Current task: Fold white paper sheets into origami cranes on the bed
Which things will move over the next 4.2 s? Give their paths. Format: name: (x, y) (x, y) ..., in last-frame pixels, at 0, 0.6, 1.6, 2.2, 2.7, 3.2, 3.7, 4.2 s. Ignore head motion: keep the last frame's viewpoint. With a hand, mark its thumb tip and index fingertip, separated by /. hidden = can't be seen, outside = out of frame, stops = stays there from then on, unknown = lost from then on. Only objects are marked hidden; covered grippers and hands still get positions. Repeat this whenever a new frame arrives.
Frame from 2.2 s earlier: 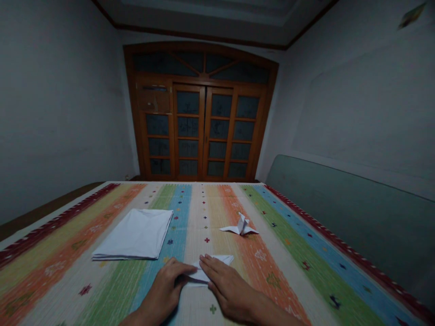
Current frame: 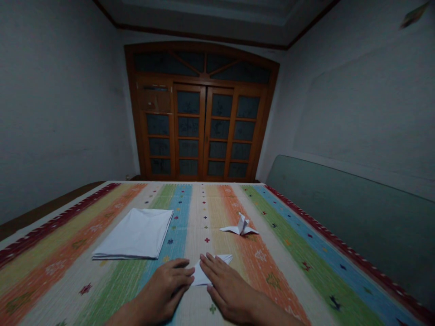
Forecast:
partly folded white origami paper: (203, 273) (200, 273) (201, 272) (199, 281) (200, 280) (199, 280) (197, 281) (194, 288)
left hand: (184, 286)/(196, 284) (179, 286)/(189, 293) (181, 294)/(192, 304) (189, 283)/(194, 290) (190, 281)/(192, 267) (189, 280)/(188, 274) (191, 269)/(194, 267) (193, 269)/(196, 265)
right hand: (208, 295)/(198, 264) (208, 296)/(196, 268) (212, 287)/(205, 267) (214, 285)/(199, 277) (209, 283)/(205, 265) (211, 282)/(207, 265) (209, 283)/(208, 248) (213, 273)/(209, 274)

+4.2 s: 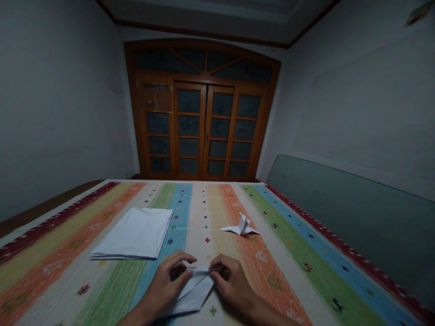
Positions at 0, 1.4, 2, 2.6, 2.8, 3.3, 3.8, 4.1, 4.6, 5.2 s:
left hand: (193, 269)/(196, 265) (188, 277)/(195, 278) (185, 275)/(190, 278) (186, 280)/(191, 287) (186, 280)/(193, 286) (185, 278)/(198, 282) (177, 280)/(193, 283) (179, 288)/(193, 285) (187, 305)/(199, 291) (191, 311)/(197, 290)
right hand: (213, 274)/(209, 275) (214, 279)/(204, 279) (211, 286)/(201, 284) (210, 291)/(202, 289) (213, 293)/(202, 289) (214, 294)/(202, 289) (212, 298)/(204, 290) (215, 302)/(196, 284) (214, 297)/(207, 290) (225, 280)/(221, 286)

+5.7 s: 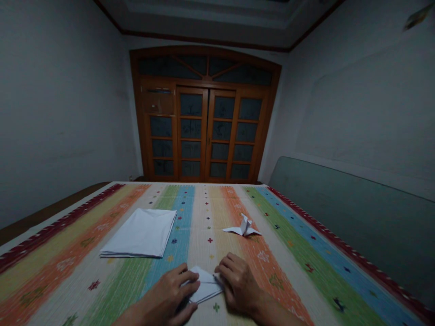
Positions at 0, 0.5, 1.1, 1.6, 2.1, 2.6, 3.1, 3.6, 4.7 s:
right hand: (223, 282)/(216, 280) (211, 302)/(208, 296) (214, 293)/(210, 291) (214, 290)/(210, 288) (213, 291)/(206, 283) (211, 291)/(209, 278) (215, 294)/(212, 278) (216, 300)/(214, 285) (216, 305)/(209, 277)

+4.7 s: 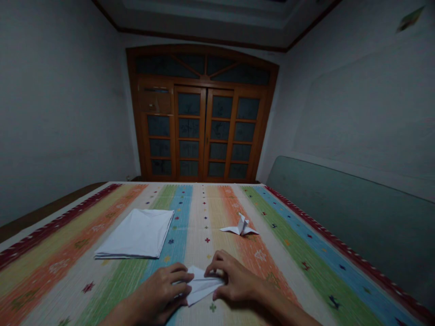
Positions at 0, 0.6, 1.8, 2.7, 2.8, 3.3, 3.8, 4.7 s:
partly folded white origami paper: (200, 285) (197, 282) (194, 285) (194, 288) (193, 288) (194, 291) stops
left hand: (185, 300)/(192, 298) (185, 306)/(196, 291) (189, 272)/(187, 284) (182, 286)/(188, 271) (184, 285)/(190, 271) (188, 279)/(190, 279) (184, 278)/(188, 288) (177, 279)/(188, 286)
right hand: (213, 304)/(206, 277) (210, 286)/(206, 284) (208, 277)/(206, 281) (205, 285)/(203, 279) (205, 283)/(203, 279) (209, 285)/(202, 281) (207, 285)/(201, 288) (213, 304)/(202, 289)

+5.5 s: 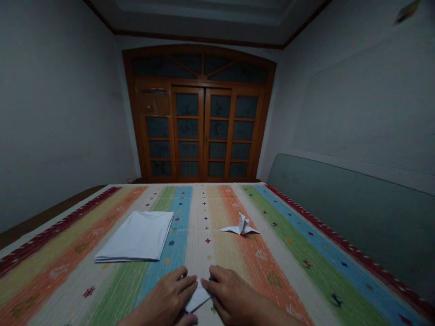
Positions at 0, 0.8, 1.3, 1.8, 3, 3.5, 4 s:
partly folded white origami paper: (198, 295) (198, 289) (201, 289) (202, 289) (205, 287) (201, 288) (200, 287)
left hand: (191, 318)/(203, 288) (190, 289)/(196, 294) (191, 292)/(196, 296) (189, 292)/(200, 291) (189, 305)/(211, 301) (182, 305)/(198, 304) (185, 299)/(194, 301)
right hand: (212, 305)/(202, 289) (209, 293)/(202, 291) (211, 294)/(209, 288) (215, 291)/(209, 288) (221, 287)/(213, 282) (222, 286)/(215, 282) (213, 296)/(207, 277)

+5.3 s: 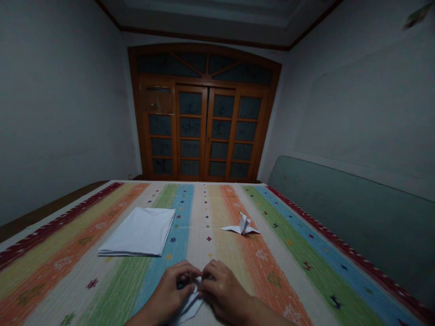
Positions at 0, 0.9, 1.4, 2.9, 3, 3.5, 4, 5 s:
partly folded white origami paper: (193, 300) (197, 302) (199, 291) (203, 274) (204, 276) (207, 282) (202, 267) (205, 270)
left hand: (193, 288)/(201, 283) (196, 292)/(203, 281) (194, 298)/(204, 280) (199, 275)/(201, 279) (197, 278)/(201, 285) (197, 280)/(205, 285) (200, 259)/(192, 256) (200, 267)/(202, 263)
right hand: (199, 293)/(197, 292) (202, 294)/(198, 288) (209, 288)/(204, 286) (214, 274)/(207, 270) (213, 275)/(206, 270) (210, 279)/(203, 280) (201, 263)/(202, 266) (209, 264)/(206, 263)

